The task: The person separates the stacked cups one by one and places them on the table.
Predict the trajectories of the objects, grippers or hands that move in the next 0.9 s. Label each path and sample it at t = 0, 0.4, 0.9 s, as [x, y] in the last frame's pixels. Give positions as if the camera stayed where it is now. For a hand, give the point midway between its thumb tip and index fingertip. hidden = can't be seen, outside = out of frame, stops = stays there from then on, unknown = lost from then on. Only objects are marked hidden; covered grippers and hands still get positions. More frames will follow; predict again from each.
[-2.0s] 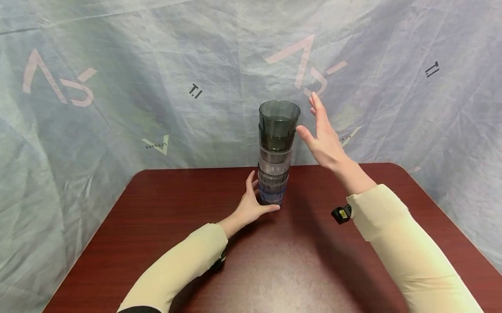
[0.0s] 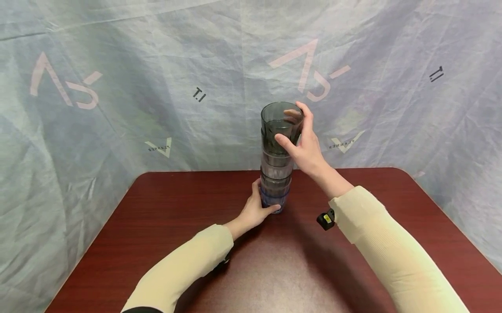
smoky gray cup: [281, 125] [283, 119] [292, 107]
right hand: [287, 118] [291, 112] [304, 99]

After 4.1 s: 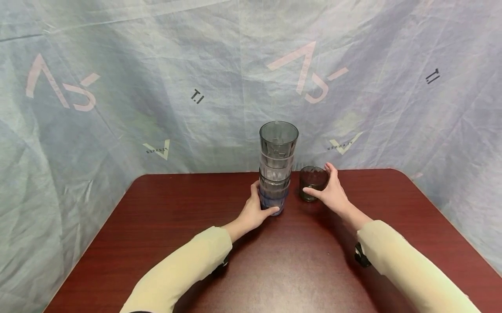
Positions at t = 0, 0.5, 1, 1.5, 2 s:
right hand: [319, 174] [307, 141] [288, 138] [284, 138] [285, 135]

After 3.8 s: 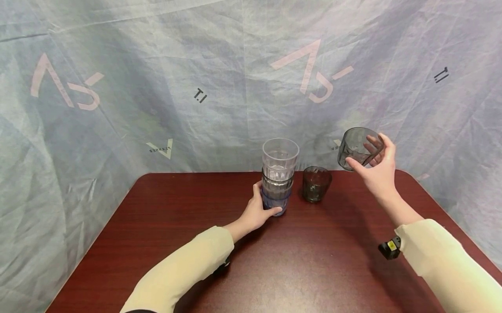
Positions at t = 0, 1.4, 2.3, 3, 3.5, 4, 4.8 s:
smoky gray cup: [359, 149] [346, 185] stops
right hand: [365, 146] [351, 180] [341, 155] [293, 154] [283, 155] stops

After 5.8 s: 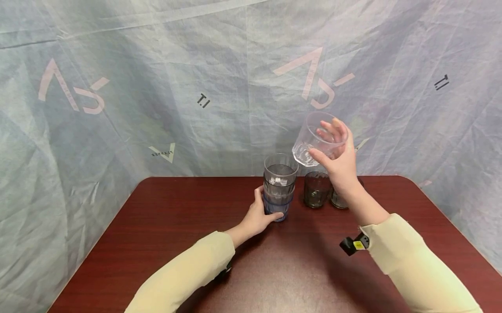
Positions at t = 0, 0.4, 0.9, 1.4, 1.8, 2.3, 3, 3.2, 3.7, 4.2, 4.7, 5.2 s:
clear cup: [318, 140] [347, 154] [374, 162] [388, 177] [380, 188] [376, 193] stops
right hand: [321, 134] [350, 149] [379, 158] [393, 170] [386, 182] [381, 187] [385, 171] [375, 161] [322, 161] [290, 167] [284, 170] [284, 169]

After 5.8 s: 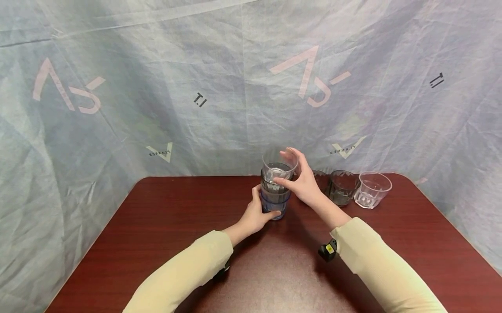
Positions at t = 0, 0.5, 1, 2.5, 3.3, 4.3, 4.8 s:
clear cup: [280, 167] [298, 151] [321, 160] [324, 213] stops
right hand: [283, 163] [303, 146] [325, 157] [327, 210] [327, 188] [285, 178] [280, 179]

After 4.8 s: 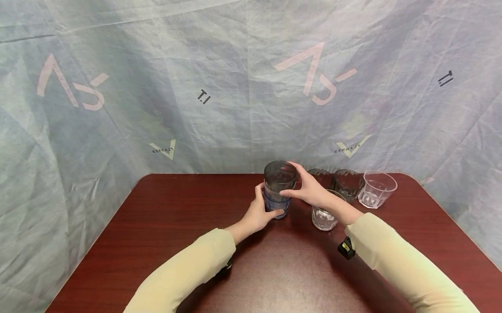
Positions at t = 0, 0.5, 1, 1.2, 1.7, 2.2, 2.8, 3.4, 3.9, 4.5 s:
smoky gray cup: [280, 180] [280, 180] [280, 180] [280, 180] [280, 178] [289, 169] [331, 163] [376, 185] [373, 205] [365, 212]
right hand: [284, 177] [283, 177] [284, 177] [284, 177] [286, 176] [296, 165] [338, 162] [383, 186] [376, 205] [368, 209]

